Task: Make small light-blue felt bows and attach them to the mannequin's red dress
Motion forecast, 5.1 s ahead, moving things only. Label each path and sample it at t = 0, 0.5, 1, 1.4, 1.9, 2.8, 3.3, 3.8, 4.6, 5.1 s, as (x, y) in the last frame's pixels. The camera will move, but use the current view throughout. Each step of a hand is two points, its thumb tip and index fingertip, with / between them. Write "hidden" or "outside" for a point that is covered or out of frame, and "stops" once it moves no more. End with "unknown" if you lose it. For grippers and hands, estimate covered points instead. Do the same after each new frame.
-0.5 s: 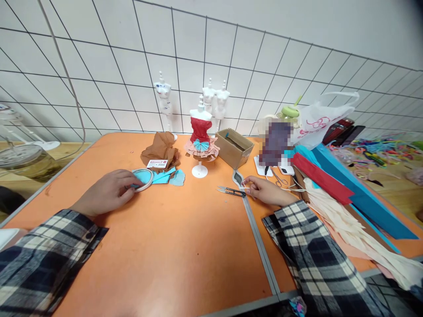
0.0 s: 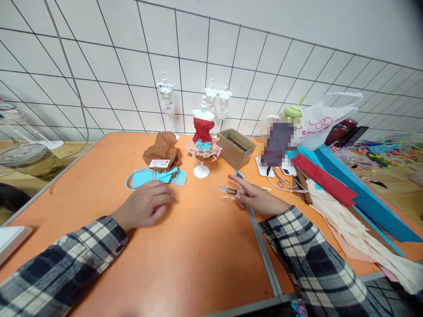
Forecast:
short white tape strip: (228, 196) (214, 201) (211, 203) (209, 199) (201, 220) (206, 212) (195, 194) (197, 198) (201, 204) (204, 200)
short white tape strip: hidden hidden hidden hidden hidden hidden (224, 188) (245, 185) (247, 191) (251, 194)
left hand: (165, 204)/(175, 204) (193, 208)/(198, 202) (210, 209)/(211, 205) (203, 209)/(203, 216) (205, 211)/(208, 217) (205, 212)/(208, 220) (195, 194)/(197, 191) (198, 201)/(200, 192) (200, 208)/(206, 200) (201, 208)/(205, 190)
right hand: (237, 194)/(231, 175) (227, 205)/(217, 194) (214, 199)/(214, 187) (228, 187)/(232, 167) (208, 211)/(207, 211) (209, 212)/(206, 211) (227, 191)/(223, 193) (248, 186)/(244, 185) (250, 189)/(246, 181) (236, 184)/(237, 178)

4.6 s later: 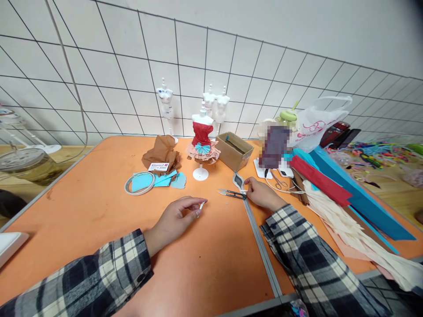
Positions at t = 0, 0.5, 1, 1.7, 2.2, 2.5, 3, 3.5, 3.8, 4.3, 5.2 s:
short white tape strip: (201, 207) (203, 202) (206, 198) (212, 197) (204, 202) (202, 203) (204, 202) (203, 205) (204, 208) (204, 204) (203, 214)
short white tape strip: (246, 193) (249, 196) (255, 202) stops
left hand: (200, 210)/(205, 203) (201, 210)/(205, 193) (199, 215)/(206, 192) (204, 210)/(207, 211) (204, 212)/(209, 215) (201, 211)/(203, 215) (202, 214)/(207, 218) (204, 214)/(206, 222) (203, 215)/(207, 221) (201, 216)/(206, 218) (202, 218)/(203, 225)
right hand: (249, 191)/(245, 184) (235, 187)/(236, 180) (214, 208)/(214, 209) (219, 195)/(220, 198) (207, 207)/(207, 209) (206, 210)/(203, 211) (207, 210)/(204, 210) (209, 210)/(206, 210) (207, 213)/(207, 216) stops

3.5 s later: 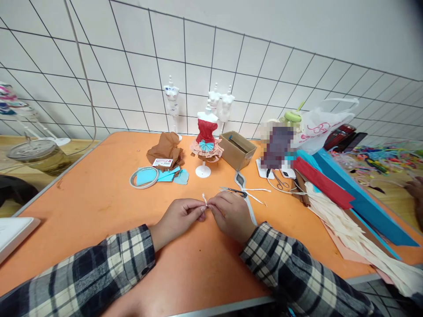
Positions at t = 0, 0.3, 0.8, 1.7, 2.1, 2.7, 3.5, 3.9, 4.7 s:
short white tape strip: (205, 201) (206, 203) (206, 200) (205, 209) (205, 210) (205, 200) (203, 210) (209, 210) (217, 192)
left hand: (206, 209)/(207, 218) (205, 211)/(208, 217) (203, 211)/(207, 213) (203, 213)/(204, 220) (203, 217)/(203, 224) (206, 211)/(211, 211) (203, 214)/(203, 219) (203, 216)/(206, 221) (194, 199)/(192, 202)
right hand: (211, 205)/(208, 206) (209, 208)/(209, 211) (208, 208)/(207, 211) (210, 210)/(207, 212) (211, 213)/(210, 214) (210, 206)/(209, 207) (208, 213)/(205, 213) (212, 209)/(213, 209) (227, 188)/(229, 190)

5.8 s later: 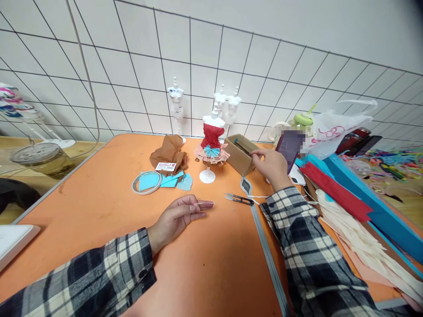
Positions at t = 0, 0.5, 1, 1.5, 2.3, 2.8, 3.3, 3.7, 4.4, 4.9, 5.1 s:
short white tape strip: (206, 203) (205, 202) (208, 210) (212, 214) hidden hidden hidden hidden hidden hidden hidden
left hand: (198, 209)/(196, 210) (197, 208)/(195, 210) (201, 216)/(199, 218) (206, 222)/(197, 226) (206, 217)/(208, 222) (205, 216)/(206, 221) (209, 217)/(212, 218) (215, 216)/(220, 206) (232, 222)/(231, 216) (232, 215)/(228, 213) (230, 213)/(226, 212)
right hand: (256, 157)/(252, 156) (244, 161)/(240, 159) (215, 209)/(215, 210) (222, 207)/(220, 212) (223, 204)/(223, 203) (216, 214)/(211, 200) (214, 215)/(213, 215) (240, 199)/(238, 199) (240, 200)/(239, 199) (239, 199)/(238, 199) (235, 201)/(235, 201)

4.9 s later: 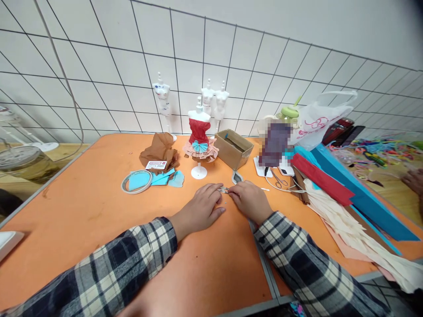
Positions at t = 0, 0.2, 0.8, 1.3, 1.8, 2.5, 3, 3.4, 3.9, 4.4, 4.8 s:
small light-blue felt piece: (176, 180) (176, 180) (176, 180) (176, 180) (176, 180) (176, 180) (176, 180) (176, 180) (175, 179) (186, 205) (189, 211)
left hand: (223, 209)/(219, 207) (221, 206)/(217, 206) (221, 206)/(215, 208) (222, 210)/(216, 209) (222, 211)/(216, 209) (222, 213)/(217, 210) (220, 209)/(214, 209) (207, 202)/(207, 198) (159, 192)/(162, 182) (177, 212)/(187, 198) (185, 216)/(189, 209)
right hand: (230, 193)/(229, 193) (226, 195)/(226, 195) (230, 196)/(223, 192) (240, 189)/(238, 190) (226, 190)/(225, 190) (229, 191)/(225, 187) (228, 194)/(225, 191) (230, 194)/(225, 186) (170, 204)/(173, 187) (193, 231)/(190, 215) (196, 224)/(197, 219)

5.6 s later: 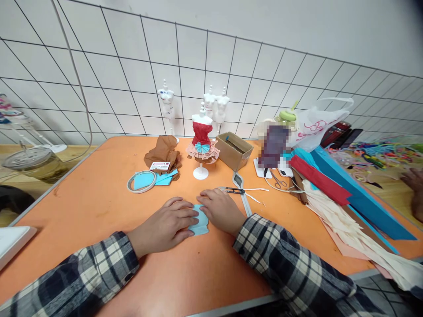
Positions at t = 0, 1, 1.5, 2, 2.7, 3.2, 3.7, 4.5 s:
small light-blue felt piece: (199, 220) (196, 205) (193, 201) (194, 199) (196, 200) (197, 201) stops
left hand: (192, 231)/(201, 223) (193, 222)/(197, 211) (190, 219)/(193, 219) (192, 216)/(195, 217) (193, 216)/(195, 216) (192, 215)/(195, 217) (193, 214)/(195, 216) (192, 213)/(196, 214)
right hand: (201, 209)/(198, 202) (200, 214)/(197, 214) (198, 218)/(199, 220) (200, 215)/(199, 216) stops

